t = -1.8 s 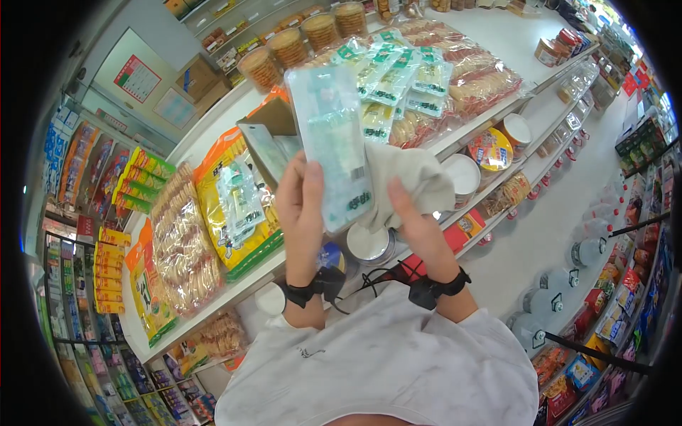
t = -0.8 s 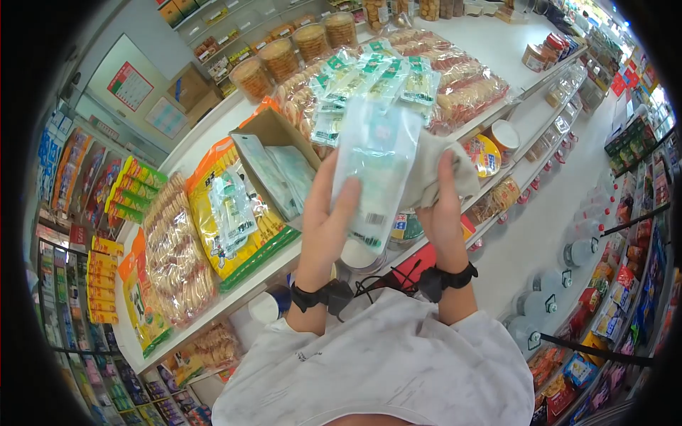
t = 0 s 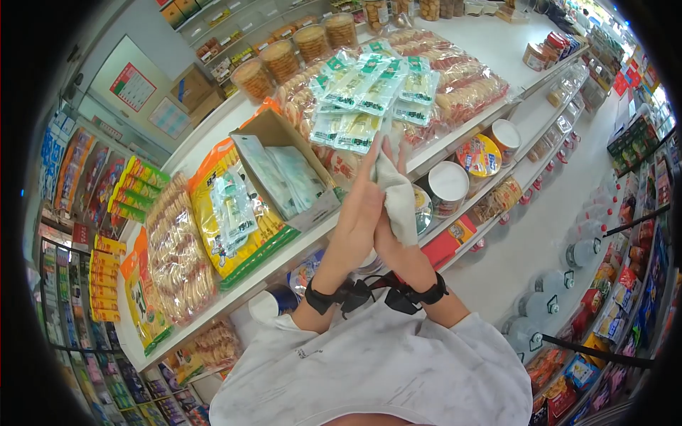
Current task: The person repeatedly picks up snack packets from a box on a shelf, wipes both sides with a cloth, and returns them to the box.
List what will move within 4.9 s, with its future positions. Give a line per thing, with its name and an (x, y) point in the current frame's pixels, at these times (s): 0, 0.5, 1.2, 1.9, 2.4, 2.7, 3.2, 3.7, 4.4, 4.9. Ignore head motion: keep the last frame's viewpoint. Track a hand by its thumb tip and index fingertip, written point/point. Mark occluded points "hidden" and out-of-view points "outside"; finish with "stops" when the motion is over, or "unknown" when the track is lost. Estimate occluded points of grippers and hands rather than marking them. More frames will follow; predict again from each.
light grey cloth: (397, 197) (356, 196) (396, 180) (391, 144) (359, 160) (423, 164) (434, 188) (367, 185) (398, 200) (437, 153)
green and white snack packet: (382, 165) (319, 162) (371, 137) (376, 84) (376, 84) (376, 84) (376, 84) (376, 84) (376, 84) hidden
green and white snack packet: (261, 174) (261, 174) (235, 166) (213, 171) (330, 145) (363, 176) (382, 152) (348, 174) (275, 189) (367, 102)
left hand: (376, 185)/(380, 152) (299, 163)/(318, 147) (259, 171)/(238, 161) (236, 185)/(228, 176) (344, 185)/(340, 142) (385, 210)/(402, 171) (374, 183)/(351, 144) (322, 191)/(352, 167) (275, 167)/(300, 139) (282, 166)/(251, 150)
right hand: (369, 198)/(381, 149) (347, 233)/(329, 183) (368, 167)/(371, 153) (376, 169)/(391, 135) (339, 197)/(340, 137) (421, 165)/(394, 148) (409, 189)/(401, 170) (342, 217)/(327, 175) (400, 201)/(391, 184) (400, 144)/(417, 125)

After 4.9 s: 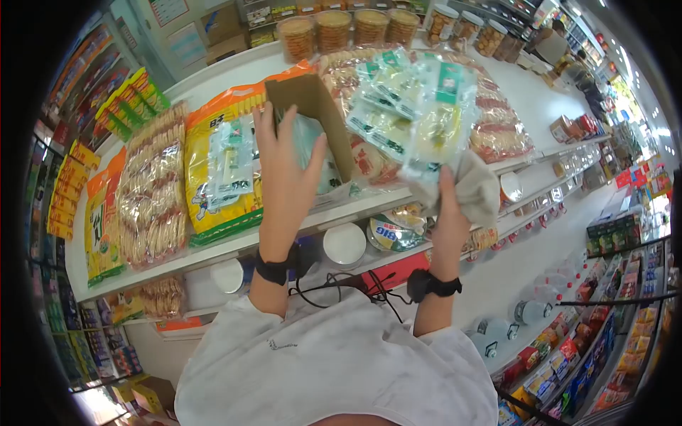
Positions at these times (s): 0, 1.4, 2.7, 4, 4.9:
light grey cloth: (469, 190) (402, 204) (427, 191) (438, 194) (450, 185)
green and white snack packet: (439, 119) (480, 113) (480, 113) hidden hidden
green and white snack packet: hidden (381, 131) (391, 162) (402, 121) (443, 86)
left hand: (321, 141)/(294, 111) (383, 164)/(375, 116) (387, 188)/(393, 175) (312, 137)/(301, 117) (291, 151)/(297, 122)
right hand: (442, 169)/(459, 156) (375, 236)/(380, 180) (403, 210)/(410, 172) (429, 176)/(436, 161) (468, 188)/(469, 177)

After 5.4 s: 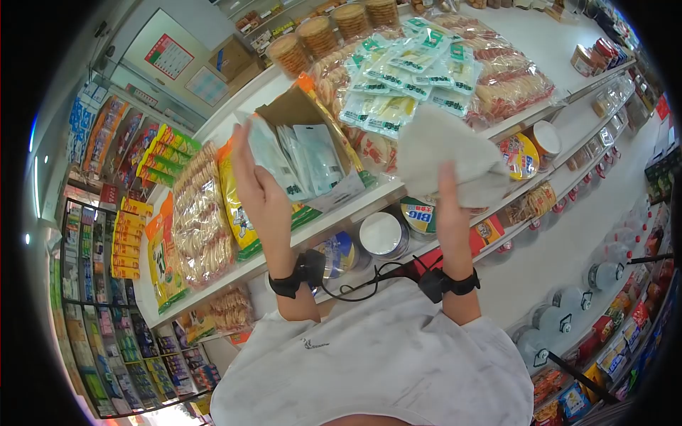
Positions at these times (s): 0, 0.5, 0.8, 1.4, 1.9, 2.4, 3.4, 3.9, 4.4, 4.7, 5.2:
light grey cloth: (450, 160) (386, 197) (371, 193) (432, 137) (397, 185) (379, 160) (432, 178) (445, 132) (442, 152) (432, 155) (403, 185)
green and white snack packet: (272, 158) (358, 125) (325, 124) (389, 188) (370, 140) (368, 152) (368, 144) (414, 67) stops
green and white snack packet: hidden hidden hidden hidden hidden hidden hidden hidden (301, 150) (282, 151) (349, 150)
left hand: (269, 167)/(252, 126) (343, 161)/(357, 128) (316, 180)/(319, 133) (379, 188)/(371, 152) (367, 156)/(339, 113) (351, 178)/(372, 149) (317, 152)/(318, 137) (314, 158)/(284, 145) (284, 160)/(279, 129) (274, 169)/(271, 123) (323, 162)/(292, 121)
right hand: (431, 178)/(434, 157) (399, 215)/(369, 152) (389, 222)/(367, 155) (431, 142)/(417, 119) (377, 190)/(390, 146) (366, 184)/(348, 137) (402, 175)/(408, 152) (447, 129)/(453, 117) (445, 155)/(457, 138) (440, 155)/(450, 139) (374, 184)/(371, 161)

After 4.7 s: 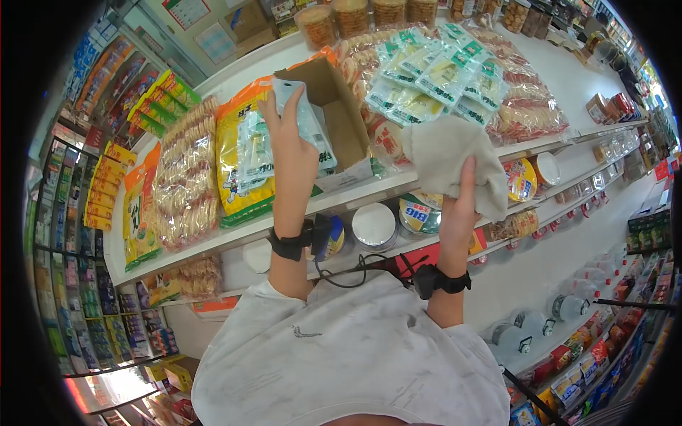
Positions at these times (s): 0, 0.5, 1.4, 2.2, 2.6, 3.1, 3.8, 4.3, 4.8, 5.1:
light grey cloth: (456, 160) (428, 183) (452, 151) (451, 199) (415, 182) (434, 152) (447, 185) (462, 126) (474, 156) (396, 179)
green and white snack packet: (298, 119) (374, 135) (402, 200) (397, 135) (392, 155) (396, 164) (390, 117) (436, 76) stops
green and white snack packet: hidden hidden hidden hidden hidden hidden hidden hidden (308, 112) (368, 109)
left hand: (290, 136)/(301, 87) (363, 141)/(336, 89) (408, 176)/(414, 148) (399, 124)/(372, 83) (369, 135)/(406, 114) (392, 148)/(408, 123) (394, 144)/(387, 109) (324, 135)/(299, 109) (315, 123)/(301, 103) (376, 142)/(350, 96)
right hand: (465, 163)/(474, 149) (401, 176)/(399, 151) (436, 147)/(425, 131) (418, 199)/(418, 173) (391, 200)/(396, 161) (417, 165)/(415, 139) (414, 183)/(420, 161) (463, 120)/(475, 111) (464, 176)/(486, 158) (378, 203)/(383, 160)

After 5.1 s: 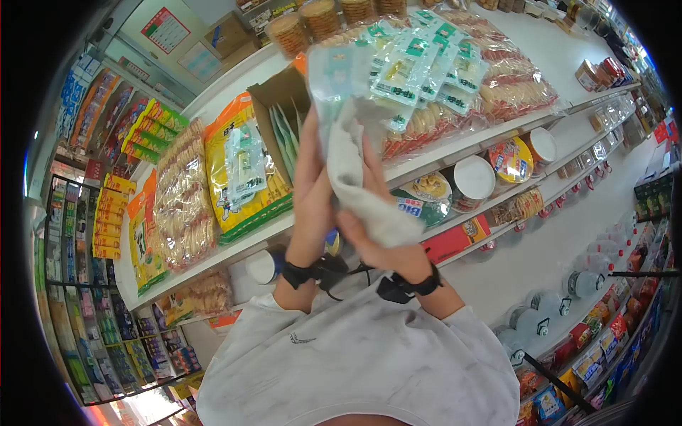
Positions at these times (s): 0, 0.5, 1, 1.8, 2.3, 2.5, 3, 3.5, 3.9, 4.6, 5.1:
light grey cloth: (362, 181) (452, 147) (393, 175) (430, 197) (451, 117) (453, 143) (430, 160) (378, 174) (405, 175) (465, 191) (393, 219)
green and white snack packet: (339, 112) (370, 144) (370, 137) (361, 155) (404, 61) (404, 61) (404, 61) (404, 61) (404, 61) hidden hidden
green and white snack packet: hidden (304, 140) (304, 140) (304, 140) (304, 140) (308, 141) (283, 82) (376, 98) (373, 150) (409, 132) (356, 127)
left hand: (335, 147)/(308, 105) (356, 162)/(345, 121) (334, 152)/(370, 123) (310, 140)/(338, 133) (316, 135)/(284, 122) (319, 147)/(291, 138) (282, 117)/(278, 105) (339, 133)/(346, 109) (363, 157)/(365, 128) (364, 170)/(320, 117) (315, 173)/(315, 135)
right hand: (348, 207)/(347, 164) (417, 161)/(416, 131) (367, 189)/(368, 140) (394, 196)/(400, 172) (441, 108)/(461, 97) (453, 136)/(468, 125) (419, 169)/(420, 152) (353, 196)/(350, 164) (382, 181)/(375, 153) (403, 197)/(424, 165) (363, 220)/(373, 175)

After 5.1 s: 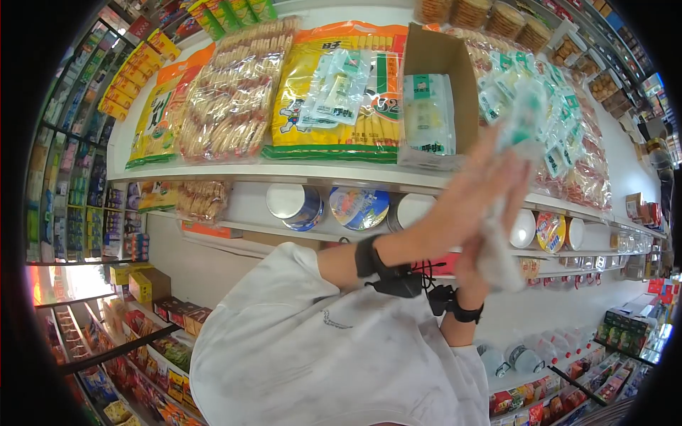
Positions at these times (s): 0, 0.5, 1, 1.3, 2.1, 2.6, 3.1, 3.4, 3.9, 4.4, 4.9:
light grey cloth: (499, 240) (511, 222) (591, 195) (587, 176) (529, 195) (550, 224) (539, 189) (484, 211) (539, 225) (570, 203) (562, 222)
green and white snack packet: (514, 144) (494, 139) (593, 154) (581, 149) stops
green and white snack packet: (428, 113) (428, 113) (428, 113) (433, 107) (544, 135) (527, 157) (502, 164) (434, 102) (525, 149) (542, 110) (542, 110)
green and white snack packet: hidden hidden hidden hidden (480, 119) (480, 119) (480, 119) (480, 119) (480, 119) (432, 105) (456, 110)
left hand: (504, 173)/(498, 130) (470, 120)/(478, 112) (451, 113)/(443, 77) (440, 137)/(431, 89) (494, 196)/(540, 146) (518, 200)/(527, 134) (494, 168)/(501, 157) (446, 74)/(475, 65) (475, 96)/(475, 82) (443, 142)/(443, 91) (449, 118)/(464, 84)
right hand: (473, 225)/(500, 191) (485, 210)/(495, 191) (589, 181)/(596, 184) (575, 172)/(587, 182) (513, 176)/(543, 141) (540, 202)/(530, 178) (504, 195)/(526, 150) (473, 203)/(485, 174) (538, 199)/(543, 189) (579, 202)/(579, 199) (571, 221)/(573, 218)

